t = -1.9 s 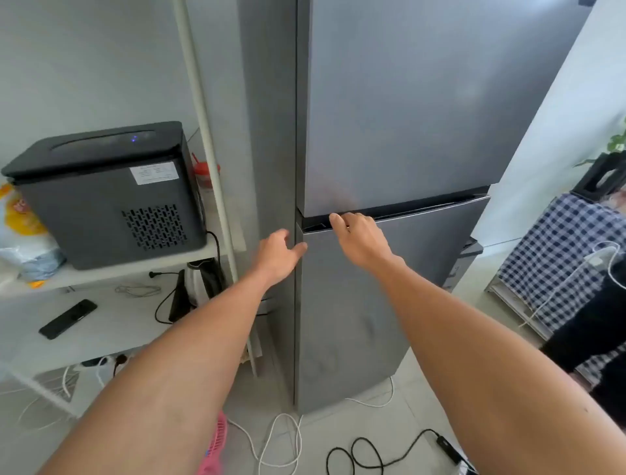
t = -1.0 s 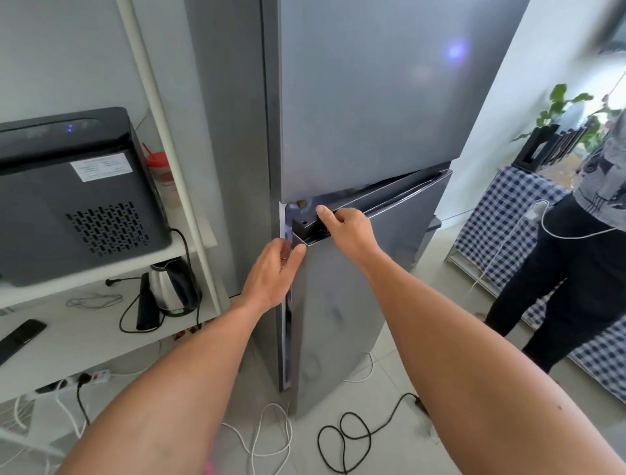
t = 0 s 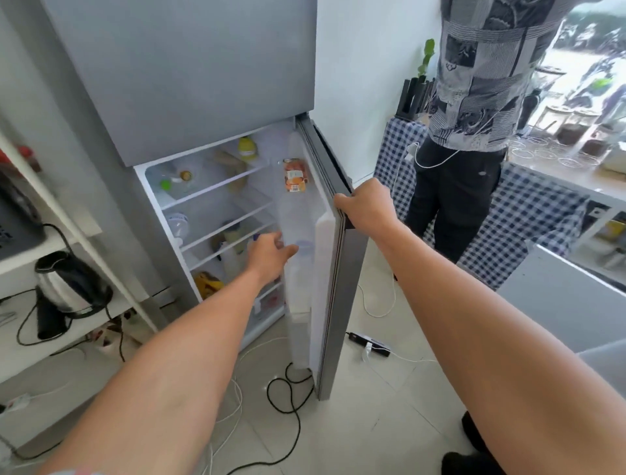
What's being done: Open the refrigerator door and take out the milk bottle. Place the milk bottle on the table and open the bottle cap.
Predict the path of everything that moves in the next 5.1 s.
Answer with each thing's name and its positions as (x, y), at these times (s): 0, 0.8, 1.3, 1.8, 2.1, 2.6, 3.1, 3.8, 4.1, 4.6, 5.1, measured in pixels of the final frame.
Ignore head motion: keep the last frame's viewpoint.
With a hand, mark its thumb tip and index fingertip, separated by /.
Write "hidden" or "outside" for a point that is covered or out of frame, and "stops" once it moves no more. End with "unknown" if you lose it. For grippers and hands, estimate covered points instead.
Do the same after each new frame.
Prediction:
grey lower refrigerator door: (318, 250) (346, 231) (350, 224) (350, 228) (352, 234) (325, 256) (254, 262) (226, 247) stops
large white plastic milk bottle: (301, 276) (301, 276) (367, 264) (354, 265) (347, 261) (281, 284) (170, 279) (126, 267) (127, 262) (174, 261) (267, 285)
blue bottle cap: (304, 247) (304, 247) (373, 236) (336, 250) (334, 231) (280, 235) (164, 224) (115, 216) (113, 209) (164, 201) (271, 214)
left hand: (300, 247)/(292, 244) (369, 244)/(354, 239) (374, 262)/(363, 268) (361, 272)/(352, 271) (364, 248)/(349, 250) (292, 243)/(275, 259) (177, 233)/(167, 254) (125, 223)/(122, 249) (125, 216)/(125, 246) (166, 207)/(155, 244) (250, 214)/(239, 248)
right hand: (344, 200)/(360, 206) (437, 196)/(427, 172) (437, 200)/(432, 177) (441, 201)/(434, 175) (438, 204)/(430, 177) (366, 207)/(370, 208) (218, 205)/(239, 199) (163, 201)/(167, 193) (171, 236)/(175, 253) (217, 265)/(204, 276) (315, 294)/(294, 301)

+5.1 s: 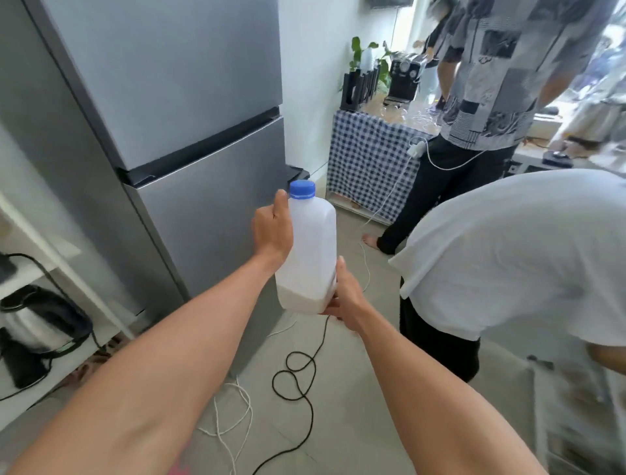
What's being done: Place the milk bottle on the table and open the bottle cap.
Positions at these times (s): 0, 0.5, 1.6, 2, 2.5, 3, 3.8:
large white plastic milk bottle: (307, 252) (486, 304) outside hidden hidden hidden hidden
blue bottle cap: (302, 188) (501, 230) hidden hidden hidden hidden hidden
left hand: (282, 191)/(277, 223) (479, 240)/(477, 263) unknown
right hand: (340, 258)/(320, 270) (521, 322)/(488, 331) outside unknown

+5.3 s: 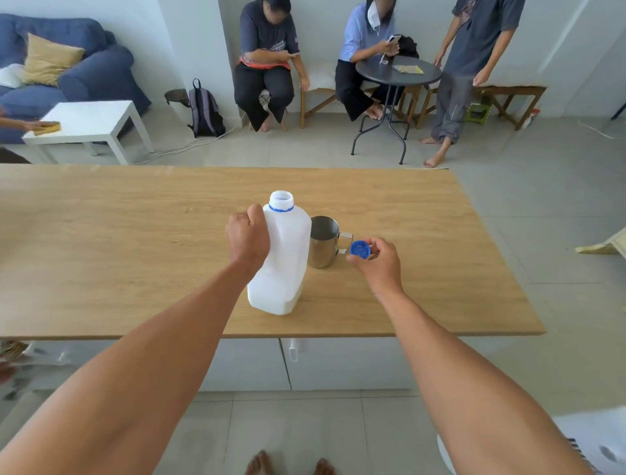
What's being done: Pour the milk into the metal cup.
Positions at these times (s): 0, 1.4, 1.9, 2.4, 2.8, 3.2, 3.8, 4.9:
large white plastic milk bottle: (280, 257) (258, 244) (260, 254) (263, 255) (260, 248) (259, 243) (258, 242) (254, 236)
blue bottle cap: (361, 250) (348, 281) stops
left hand: (254, 216)/(248, 227) (275, 195)/(264, 208) (285, 208)/(277, 223) (293, 208)/(284, 223) (295, 208)/(287, 221) (298, 206)/(288, 217) (298, 207)/(289, 216) (302, 206)/(292, 214)
right hand: (347, 261)/(359, 248) (343, 231)/(341, 243) (344, 231)/(341, 245) (345, 232)/(343, 242) (345, 232)/(346, 240) stops

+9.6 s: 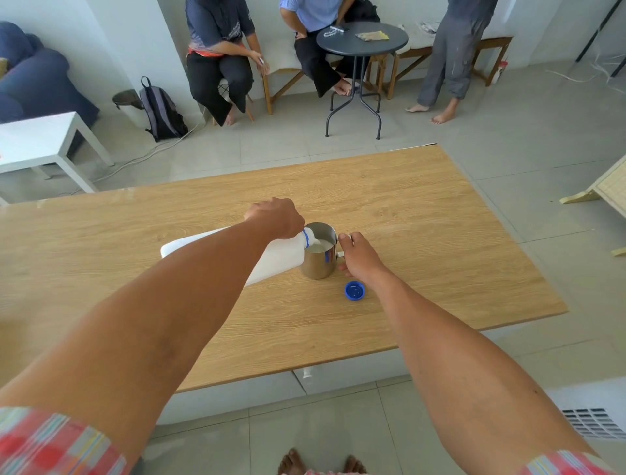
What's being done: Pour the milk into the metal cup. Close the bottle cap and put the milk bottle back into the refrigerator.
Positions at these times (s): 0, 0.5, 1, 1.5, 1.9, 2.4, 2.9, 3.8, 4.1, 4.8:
large white plastic milk bottle: (243, 255) (243, 254) (243, 253) (243, 253) (243, 252) (243, 251) (243, 251) (256, 277) (257, 278) (265, 269)
blue bottle cap: (354, 291) (354, 291) (354, 291) (354, 291) (354, 291) (354, 291) (354, 291) (354, 291) (354, 291) (347, 279)
left hand: (289, 219)/(282, 225) (290, 219)/(282, 225) (291, 218)/(282, 224) (290, 218)/(282, 224) (291, 219)/(283, 224) (290, 218)/(282, 225) (292, 218)/(283, 224) (279, 221)/(270, 240) (257, 212)/(251, 236) (227, 237)/(230, 256)
right hand: (344, 233)/(341, 243) (343, 233)/(342, 242) (343, 233)/(341, 243) (343, 233)/(341, 243) (343, 233)/(341, 243) (344, 233)/(341, 242) (343, 233)/(342, 242) (344, 230)/(344, 247) (351, 255)/(353, 257) (339, 286)/(344, 273)

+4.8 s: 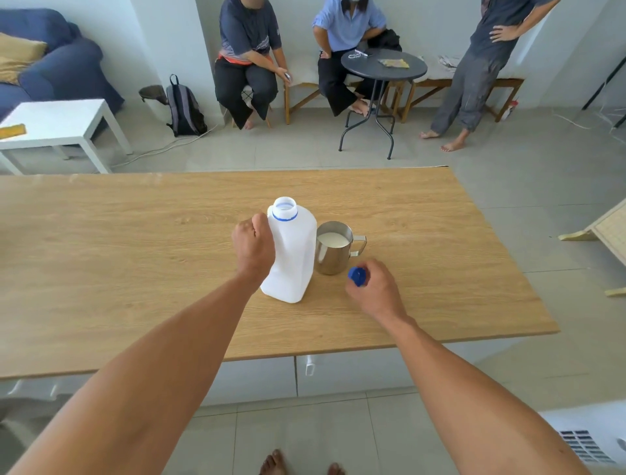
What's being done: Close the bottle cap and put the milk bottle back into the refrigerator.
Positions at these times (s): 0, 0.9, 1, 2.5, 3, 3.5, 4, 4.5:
large white plastic milk bottle: (289, 255) (283, 258) (283, 259) hidden hidden (287, 260) (269, 250) (250, 243)
blue bottle cap: (358, 276) (280, 208) (281, 207) (279, 211) (280, 212) (280, 212) (261, 197) (238, 188)
right hand: (350, 282)/(356, 270) (276, 221)/(283, 207) (280, 219)/(285, 208) (287, 218)/(277, 211) (280, 219)/(276, 214) (272, 221)/(282, 216) (295, 220)/(287, 221) (286, 245)/(262, 263)

